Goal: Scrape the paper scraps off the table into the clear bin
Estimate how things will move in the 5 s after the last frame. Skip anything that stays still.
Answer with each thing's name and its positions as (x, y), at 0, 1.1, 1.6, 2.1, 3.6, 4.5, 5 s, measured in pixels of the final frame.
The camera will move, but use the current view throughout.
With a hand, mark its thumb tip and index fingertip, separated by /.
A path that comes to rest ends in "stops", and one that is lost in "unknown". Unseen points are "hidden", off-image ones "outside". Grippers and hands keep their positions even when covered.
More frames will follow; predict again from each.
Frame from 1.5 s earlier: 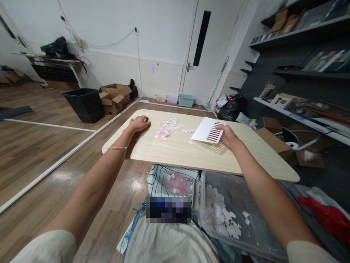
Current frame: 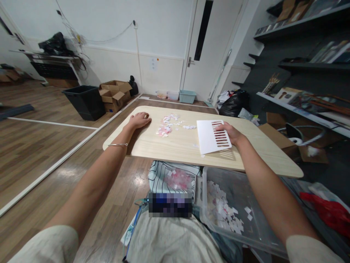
white slotted plastic scraper: (213, 137) (212, 131) (212, 130) (211, 130) (203, 149) (209, 160) (207, 139)
right hand: (214, 131)/(212, 127) (215, 126)/(215, 123) (215, 125)/(217, 123) (213, 127)/(215, 124) (199, 141)/(199, 137) (200, 149)/(192, 142) (204, 131)/(202, 122)

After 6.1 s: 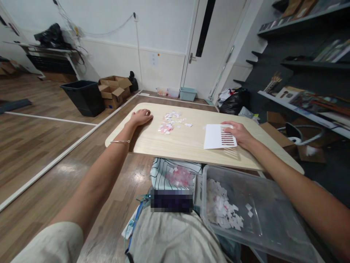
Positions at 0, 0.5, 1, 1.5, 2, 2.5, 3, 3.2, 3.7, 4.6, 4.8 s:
white slotted plastic scraper: (220, 137) (247, 133) (248, 123) (229, 123) (241, 119) (238, 134) (234, 152) (238, 157) (259, 166) (242, 135) (228, 134)
clear plastic bin: (249, 208) (249, 208) (249, 208) (252, 214) (258, 205) (256, 206) (249, 205) (248, 207) (248, 207) (240, 212) (246, 215)
right hand: (221, 132)/(221, 125) (251, 130)/(253, 125) (258, 125)/(268, 119) (237, 121)/(245, 114) (250, 112)/(257, 108) unknown

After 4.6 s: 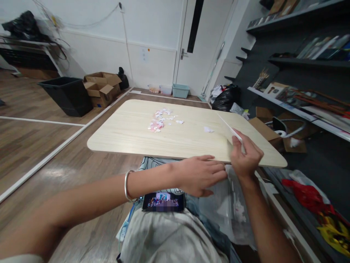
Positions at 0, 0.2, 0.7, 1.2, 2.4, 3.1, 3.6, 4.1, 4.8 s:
white slotted plastic scraper: (230, 129) (217, 128) (220, 122) (237, 133) (240, 131) (252, 179) (250, 174) (241, 160) (232, 146)
clear plastic bin: (230, 205) (235, 206) (236, 197) (230, 187) (230, 189) (224, 186) (224, 181) stops
left hand: (215, 193)/(222, 182) (213, 201)/(222, 199) (209, 208)/(208, 206) (200, 202)/(201, 194) (196, 189)/(191, 181) (197, 186)/(190, 179) (197, 185)/(196, 178) (197, 183)/(209, 167) (183, 135)/(184, 135)
right hand: (231, 135)/(225, 128) (220, 134)/(213, 128) (223, 124)/(219, 121) (240, 135)/(234, 131) (242, 134)/(234, 130) (259, 191)/(254, 178) (254, 185)/(253, 175) unknown

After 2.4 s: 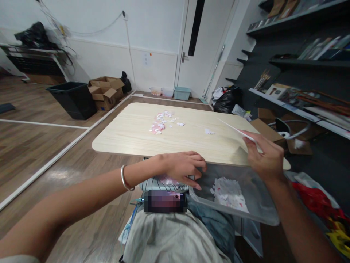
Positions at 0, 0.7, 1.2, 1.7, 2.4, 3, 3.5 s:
white slotted plastic scraper: (240, 133) (252, 181) (251, 176) (241, 162) (232, 148) (218, 125) (221, 135)
clear plastic bin: (231, 191) (225, 188) (225, 183) stops
left hand: (196, 190)/(192, 183) (198, 188)/(191, 181) (197, 187)/(197, 180) (198, 184)/(209, 169) (184, 138)/(185, 137) (176, 129)/(178, 130) (170, 118)/(169, 121)
right hand: (242, 136)/(234, 133) (260, 194)/(254, 180) (254, 188)/(253, 177) unknown

